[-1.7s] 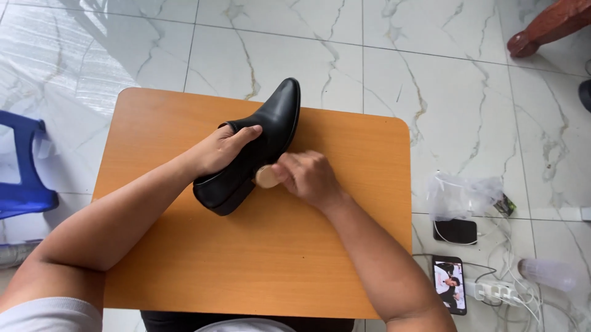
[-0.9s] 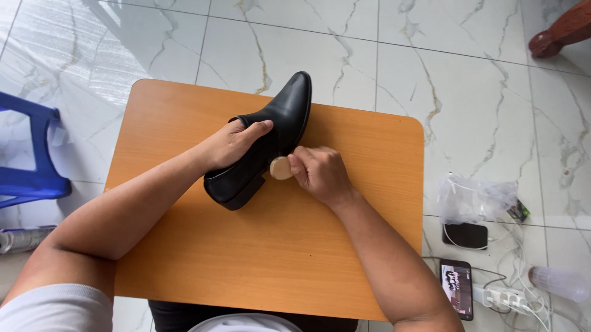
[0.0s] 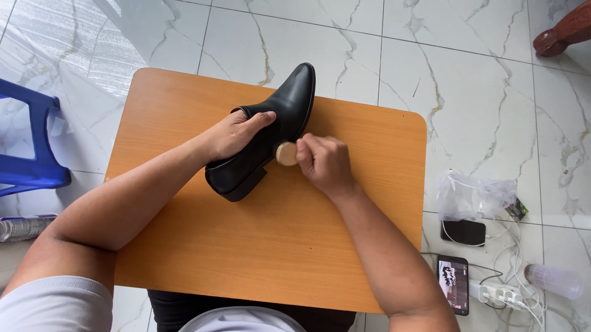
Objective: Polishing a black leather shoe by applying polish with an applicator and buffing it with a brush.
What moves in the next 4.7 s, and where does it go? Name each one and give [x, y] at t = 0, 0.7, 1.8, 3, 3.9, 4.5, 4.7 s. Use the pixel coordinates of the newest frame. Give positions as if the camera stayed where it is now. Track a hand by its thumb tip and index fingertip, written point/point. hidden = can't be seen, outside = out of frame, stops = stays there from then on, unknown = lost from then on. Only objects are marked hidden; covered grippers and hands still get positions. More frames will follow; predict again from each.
black leather shoe: [270, 134] [268, 133] [257, 137] [273, 132] stops
small wooden shoe brush: [289, 154] [297, 141] [298, 131] [295, 150] [302, 143] [260, 193] [283, 162]
left hand: [272, 118]/[272, 139] [268, 118]/[267, 137] [254, 122]/[260, 136] [272, 115]/[270, 135] stops
right hand: [297, 141]/[308, 156] [310, 130]/[313, 147] [312, 121]/[318, 139] [301, 142]/[311, 142] [308, 134]/[317, 135] [258, 188]/[275, 177] [286, 155]/[298, 151]

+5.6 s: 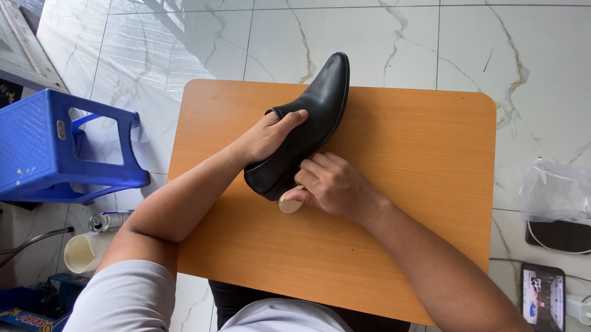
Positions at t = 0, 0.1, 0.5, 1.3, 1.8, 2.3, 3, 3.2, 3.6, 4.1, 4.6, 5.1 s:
black leather shoe: [306, 130] [307, 128] [308, 129] [313, 133] [312, 131] [306, 124] [306, 123] [305, 123] [306, 122] [307, 125] [302, 122] [291, 137]
small wooden shoe brush: [292, 200] [294, 193] [294, 197] [295, 197] [298, 190] [294, 195] [299, 193] [298, 199] [299, 189] [301, 195] [298, 180] [305, 190]
left hand: [301, 115]/[304, 133] [301, 114]/[305, 131] [302, 116]/[307, 131] [304, 126]/[314, 132] [309, 130]/[317, 134] [311, 136]/[305, 144] [306, 133]/[298, 148] [307, 132]/[299, 148] [309, 128]/[300, 145] [306, 123]/[302, 143] [297, 123]/[294, 142] [286, 125]/[286, 150]
right hand: [283, 198]/[303, 183] [290, 190]/[309, 178] [289, 190]/[306, 180] [289, 206]/[310, 189] [295, 193]/[313, 180] [291, 196]/[313, 185] [294, 194]/[318, 184] [295, 196]/[318, 188] [298, 188]/[317, 182] [295, 191]/[320, 186] [300, 175]/[313, 175] [307, 181]/[330, 184]

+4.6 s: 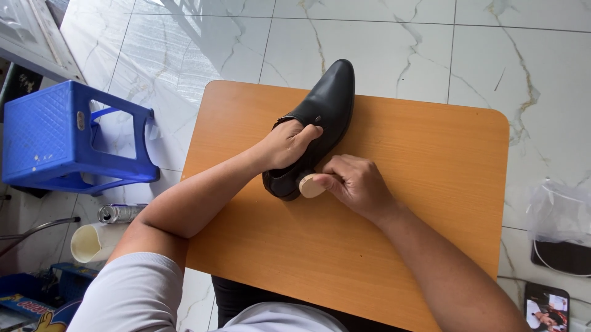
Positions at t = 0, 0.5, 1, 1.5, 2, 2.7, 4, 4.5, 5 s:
black leather shoe: [319, 130] [308, 143] [302, 143] [304, 142] [301, 138] stops
small wooden shoe brush: [312, 185] [317, 195] [314, 193] [314, 195] [308, 195] [297, 201] [430, 128] [429, 128] [422, 118]
left hand: [315, 130]/[310, 149] [305, 132]/[302, 156] [310, 152]/[295, 167] [312, 149]/[296, 167] [311, 142]/[291, 163] [309, 144]/[294, 158] [315, 149]/[290, 166] stops
right hand: [316, 180]/[327, 182] [320, 187]/[341, 191] [315, 187]/[326, 182] [314, 188]/[325, 183] [306, 188]/[318, 181] [301, 205]/[298, 195] [434, 117]/[416, 144] [438, 115]/[415, 143] [422, 111]/[404, 136]

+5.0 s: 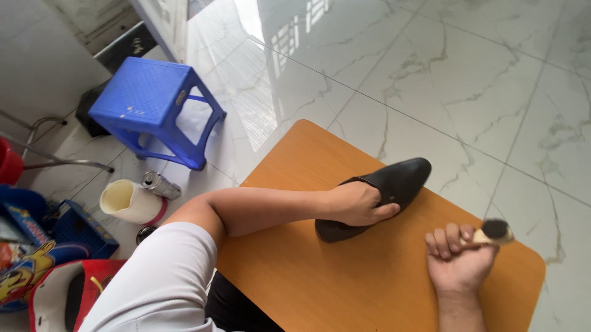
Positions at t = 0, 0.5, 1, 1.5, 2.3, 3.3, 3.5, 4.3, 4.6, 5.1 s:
black leather shoe: [380, 196] [380, 196] [382, 195] [384, 193] [380, 192] [378, 194] [382, 191] [397, 197] stops
small wooden shoe brush: [491, 234] [511, 253] [383, 239] [456, 221] [385, 234] [379, 237] [384, 232] [351, 248] [349, 244] [354, 239]
left hand: [392, 209]/[360, 213] [391, 211]/[360, 213] [395, 210]/[359, 212] [396, 206]/[362, 206] [393, 206]/[362, 209] [391, 208]/[359, 210] [395, 207]/[365, 208] [413, 211]/[380, 211] [412, 209]/[382, 210] [414, 210]/[385, 210]
right hand: [491, 228]/[470, 241] [503, 239]/[488, 257] [396, 226]/[392, 253] [446, 216]/[441, 233] [396, 228]/[391, 243] [389, 231]/[390, 249] [406, 229]/[390, 235] [350, 258]/[364, 251] [352, 255]/[360, 250] [358, 247]/[363, 248]

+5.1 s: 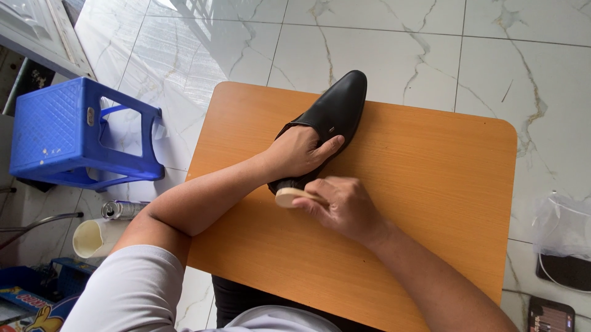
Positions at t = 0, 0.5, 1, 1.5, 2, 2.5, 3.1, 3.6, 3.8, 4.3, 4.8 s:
black leather shoe: [323, 132] [323, 132] [324, 131] [324, 130] [325, 129] [325, 133] [322, 124] [322, 120] [322, 119] [318, 113] [325, 117]
small wooden shoe brush: [292, 196] [292, 200] [295, 206] [295, 206] [294, 205] [308, 177] [311, 189] [329, 166] [315, 184] [325, 178] [338, 170]
left hand: [340, 138]/[320, 150] [341, 140]/[322, 149] [339, 140]/[323, 146] [341, 137]/[324, 145] [341, 137]/[321, 149] [329, 128]/[325, 145] [320, 103]/[321, 120] [298, 98]/[327, 110] [296, 107]/[329, 120] [284, 106]/[322, 103] [304, 106]/[324, 128]
right hand: [296, 203]/[307, 200] [296, 205]/[306, 203] [295, 211]/[310, 206] [297, 209]/[313, 206] [294, 209]/[311, 205] [315, 182]/[324, 182] [318, 184]/[336, 192] [339, 163]/[351, 176] [327, 176]/[344, 186] [334, 170]/[351, 179] [348, 163]/[361, 175]

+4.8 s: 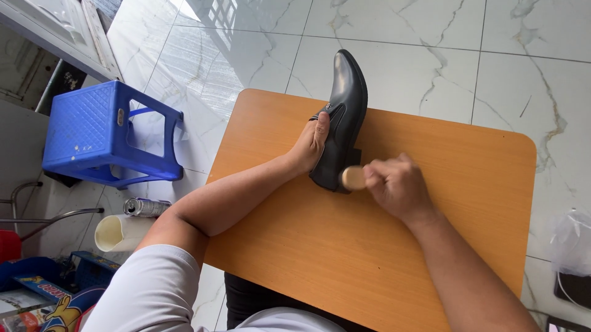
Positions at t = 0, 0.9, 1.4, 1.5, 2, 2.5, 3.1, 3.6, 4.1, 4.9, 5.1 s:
black leather shoe: [343, 126] [334, 134] [326, 140] [327, 138] [331, 141] [328, 142] [323, 150] [328, 144] [314, 140] [306, 145] [307, 145]
small wooden shoe brush: [355, 178] [356, 179] [365, 178] [344, 202] [337, 205] [353, 179] [338, 208] [342, 190] [338, 198] [327, 207] [332, 205]
left hand: [322, 115]/[341, 137] [317, 123]/[328, 142] [324, 147]/[319, 159] [327, 146]/[320, 162] [327, 146]/[313, 159] [320, 150]/[320, 161] [331, 169]/[323, 175] [343, 158]/[318, 168] [330, 147]/[317, 160] [327, 156]/[308, 168] [329, 156]/[308, 168]
right hand: [364, 172]/[377, 184] [367, 172]/[367, 179] [373, 173]/[372, 182] [352, 196]/[364, 204] [346, 194]/[358, 206] [366, 171]/[374, 194] [347, 194]/[364, 200] [346, 178]/[371, 191] [347, 189]/[361, 197] [329, 210]/[350, 203] [334, 204]/[356, 200]

